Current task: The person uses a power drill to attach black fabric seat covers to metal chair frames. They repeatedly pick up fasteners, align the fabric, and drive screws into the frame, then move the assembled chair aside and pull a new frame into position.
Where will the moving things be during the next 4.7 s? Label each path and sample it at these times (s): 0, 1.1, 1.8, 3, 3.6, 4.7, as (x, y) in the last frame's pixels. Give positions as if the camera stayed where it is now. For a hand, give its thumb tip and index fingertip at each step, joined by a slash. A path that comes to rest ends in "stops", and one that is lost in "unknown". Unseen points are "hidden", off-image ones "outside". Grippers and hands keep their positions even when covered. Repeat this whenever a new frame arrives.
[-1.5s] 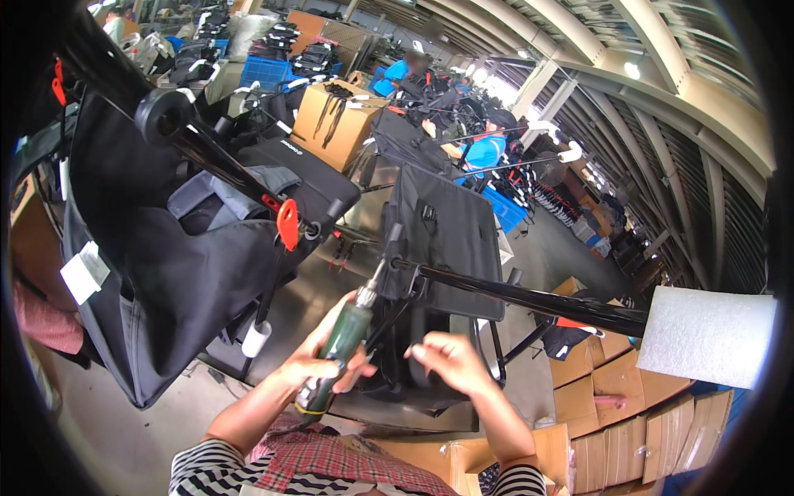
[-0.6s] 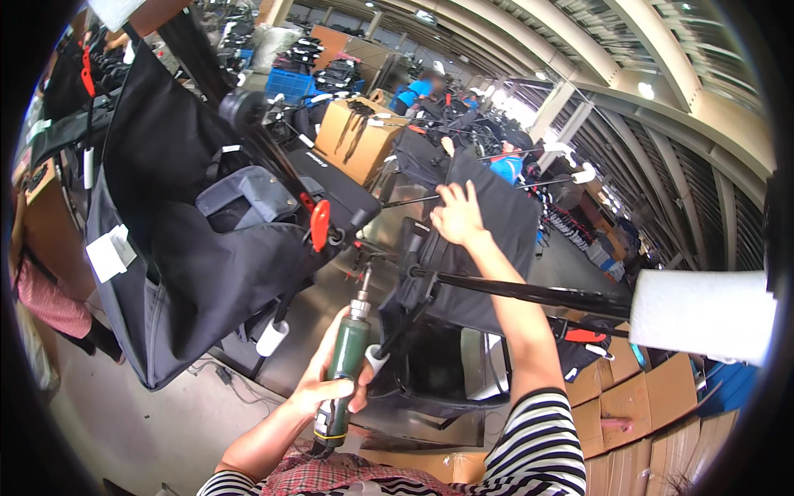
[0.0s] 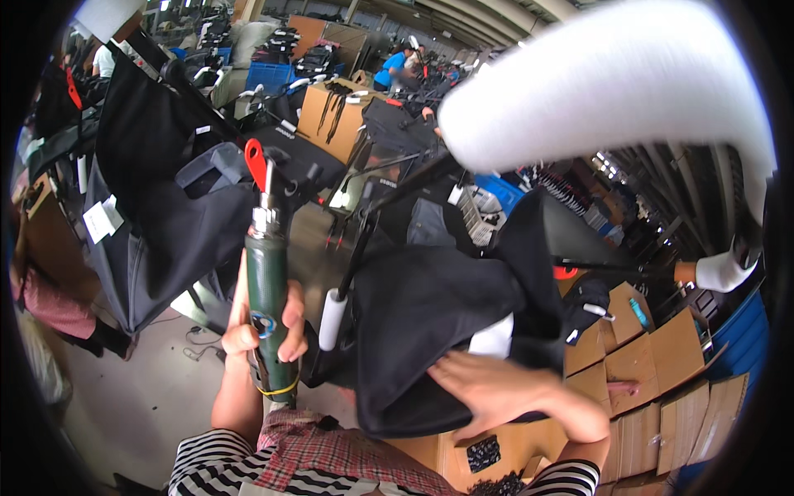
green power drill: (269, 295) (245, 305) (277, 314) (351, 335) (319, 382) (397, 404)
chair frame with black fabric seat: (440, 298) (411, 305) (421, 293) (442, 308) (421, 317) (421, 317)
small black fastener: (272, 154) (278, 183) (341, 194) (430, 187) hidden hidden
left hand: (249, 341)/(264, 242) (224, 340)/(257, 256) (262, 371)/(288, 243) (373, 396)/(372, 253) (275, 420)/(294, 443) (358, 461)/(423, 365)
right hand: (452, 426)/(433, 367) (450, 199)/(454, 171) (427, 179)/(438, 162) (437, 196)/(443, 159) (539, 374)/(539, 368) (527, 371)/(537, 361)

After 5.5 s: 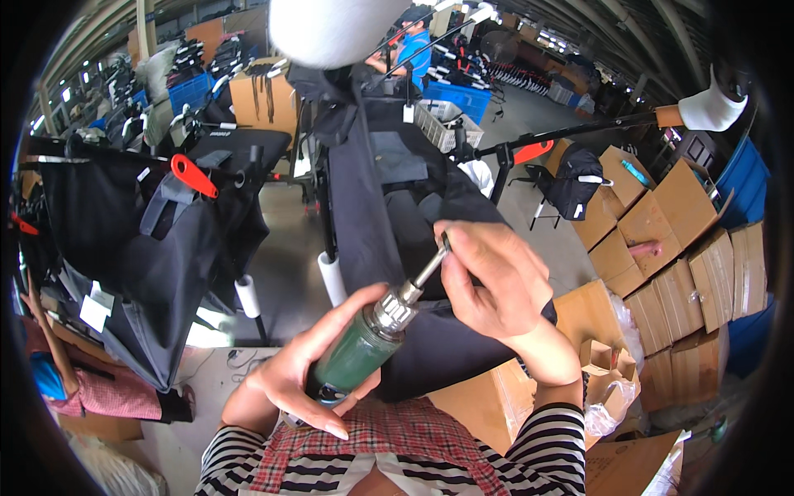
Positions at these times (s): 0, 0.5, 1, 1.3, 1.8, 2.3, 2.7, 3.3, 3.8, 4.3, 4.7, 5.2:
green power drill: (360, 351) (215, 281) (217, 266) (230, 244) (253, 263) (259, 268) (255, 222) (269, 184) (269, 174) (289, 279) (315, 272) (331, 272)
chair frame with black fabric seat: (416, 236) (416, 236) (385, 267) (443, 231) (427, 241) (427, 229) (435, 239) (441, 245) (418, 249) (412, 238) (418, 246) (419, 246)
small black fastener: (445, 243) (219, 94) (231, 115) (242, 109) (251, 127) (240, 112) (221, 75) (233, 53) (243, 37) (302, 147) (331, 141) (334, 135)
left hand: (351, 439)/(374, 285) (201, 369)/(231, 221) (199, 321)/(225, 201) (214, 294)/(237, 191) (260, 311)/(241, 200) (270, 313)/(250, 215) (273, 245)/(232, 162) (306, 194)/(230, 117) (311, 198)/(231, 114) (323, 345)/(277, 217) (358, 323)/(300, 208) (369, 312)/(315, 207)
right hand: (446, 249)/(451, 225) (300, 328)/(275, 301) (226, 45)/(228, 26) (294, 234)/(298, 215) (359, 133)/(352, 115) (318, 152)/(302, 122) (335, 144)/(349, 136) (341, 143)/(358, 142) (370, 145)/(400, 104) (341, 136)/(337, 110) (348, 138)/(338, 104) (350, 138)/(339, 112)

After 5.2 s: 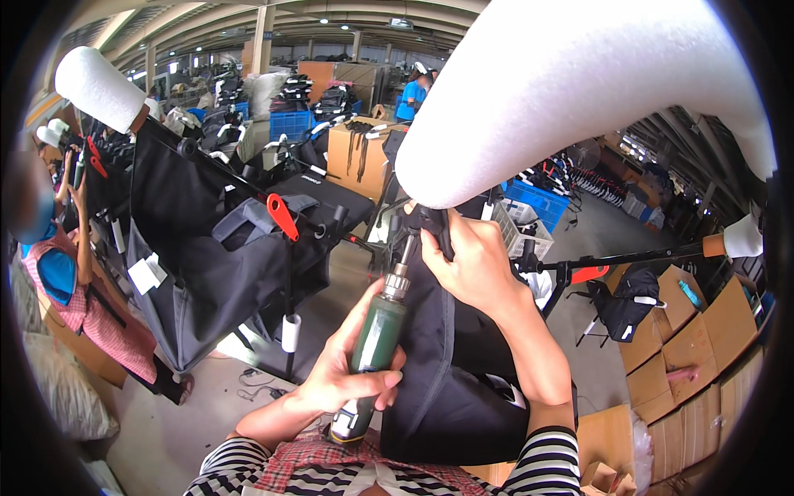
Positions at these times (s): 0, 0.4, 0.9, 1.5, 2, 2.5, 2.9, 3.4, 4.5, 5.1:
green power drill: (377, 341) (378, 348) (377, 346) (377, 344) (390, 362) (401, 378) (393, 389) (405, 377) (424, 359) (423, 364)
chair frame with black fabric seat: (459, 341) (462, 345) (461, 344) (464, 343) (513, 362) stops
left hand: (398, 382)/(381, 283) (384, 376)/(399, 307) (374, 372)/(400, 301) (380, 371)/(396, 302) (313, 429)/(339, 411) (382, 419)/(424, 332) (375, 434)/(411, 356) (383, 417)/(422, 352) (415, 402)/(441, 310) (412, 408)/(439, 316)
right hand: (426, 234)/(423, 210) (427, 234)/(426, 210) (424, 234)/(428, 205) (422, 236)/(423, 210) (595, 386)/(599, 375) (463, 418)/(460, 413) (414, 369)/(406, 374) outside (537, 367)/(534, 372) (531, 325)/(526, 338)

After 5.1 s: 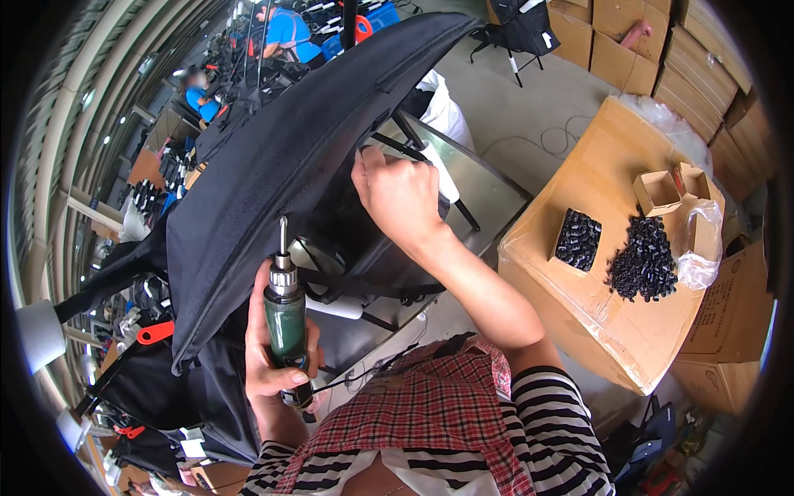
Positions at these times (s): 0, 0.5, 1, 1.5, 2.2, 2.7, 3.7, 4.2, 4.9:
green power drill: (287, 325) (293, 327) (338, 377) (366, 402) (374, 431) (339, 422) (332, 315) (350, 346) (401, 367)
chair frame with black fabric seat: (304, 192) (318, 185) (359, 229) (397, 198) (246, 329) (196, 369) (181, 364) stops
chair frame with black fabric seat: hidden hidden hidden hidden hidden hidden (254, 141) (295, 155) (325, 183)
left hand: (309, 376)/(267, 266) (313, 378)/(275, 267) (336, 400)/(331, 373) (384, 411)/(363, 383) (372, 402)/(376, 383) (342, 419)/(340, 409) (333, 305)/(339, 313) (360, 350)/(355, 333) (404, 377)/(408, 355)
right hand: (361, 159)/(376, 173) (388, 133)/(410, 107) (555, 83)/(556, 81) (531, 138)/(542, 134) (285, 238)/(283, 244) (219, 324)/(221, 318) (278, 87)/(286, 95) (258, 208)/(273, 198) (415, 293)/(405, 264)

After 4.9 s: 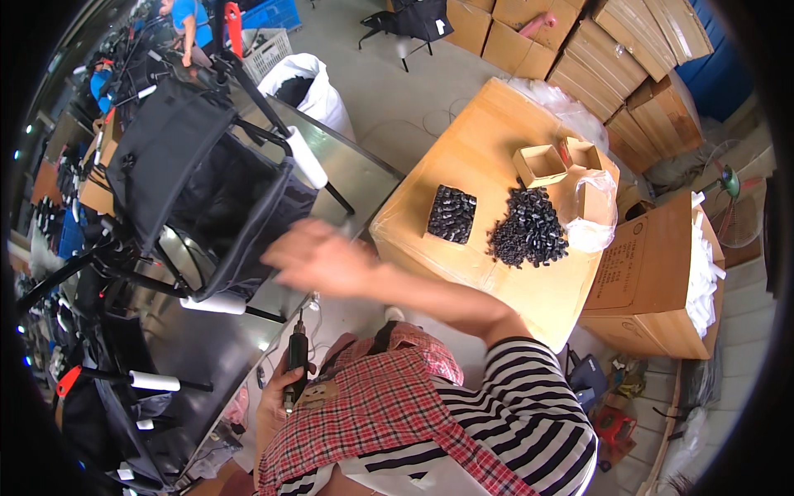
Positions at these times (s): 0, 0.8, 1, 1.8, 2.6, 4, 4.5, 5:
green power drill: (296, 362) (318, 358) (298, 356) (195, 363) (156, 367) (131, 351) (136, 401) (144, 410)
chair frame with black fabric seat: (198, 180) (198, 180) (198, 180) (198, 180) (198, 180) (191, 153) (258, 198) (181, 246)
small black fastener: hidden (459, 199) (395, 178) (165, 271) (121, 304) (77, 294) (64, 358) (73, 361)
left hand: (301, 371)/(301, 349) (324, 359)/(323, 344) (307, 361)/(294, 325) (209, 397)/(183, 319) (163, 398)/(148, 333) (134, 373)/(115, 317) (147, 424)/(117, 370) (159, 433)/(123, 379)
right hand: (288, 286)/(273, 257) (460, 205)/(459, 196) (388, 185)/(393, 179) (172, 267)/(156, 268) (166, 243)/(168, 233) (96, 201)/(99, 151) (204, 241)/(209, 221) (35, 295)/(34, 284)

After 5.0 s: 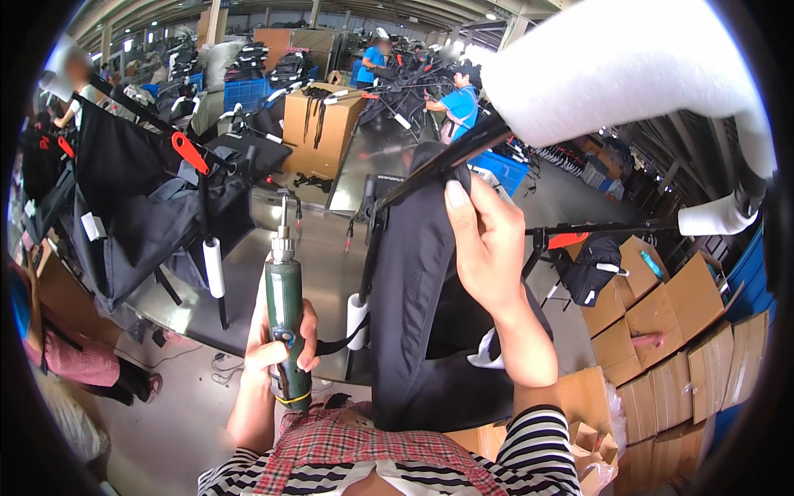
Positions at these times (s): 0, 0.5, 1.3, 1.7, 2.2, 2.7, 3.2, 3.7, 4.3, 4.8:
green power drill: (285, 316) (295, 296) (364, 316) (374, 317) (377, 323) (381, 326) (364, 355) (389, 372) (414, 384) (425, 390)
chair frame with black fabric seat: (440, 291) (441, 299) (468, 299) (465, 296) (464, 300) (462, 299) (441, 306) stops
small black fastener: (284, 193) (317, 174) (442, 191) (441, 187) (441, 185) (439, 181) hidden hidden hidden hidden
left hand: (283, 349)/(290, 272) (291, 335)/(296, 243) (379, 394)/(375, 248) (396, 395)/(378, 245) (400, 395)/(379, 248) (402, 388)/(385, 251) (343, 424)/(379, 287) (391, 426)/(389, 313) (398, 438)/(422, 337) (435, 427)/(456, 335)
right hand: (450, 187)/(443, 174) (407, 209)/(417, 177) (461, 189)/(448, 159) (454, 183)/(440, 156) (449, 195)/(446, 159) (460, 190)/(446, 154) (505, 206)/(513, 164) (531, 424)/(531, 423) (504, 426)/(507, 422) (564, 385)/(569, 372)

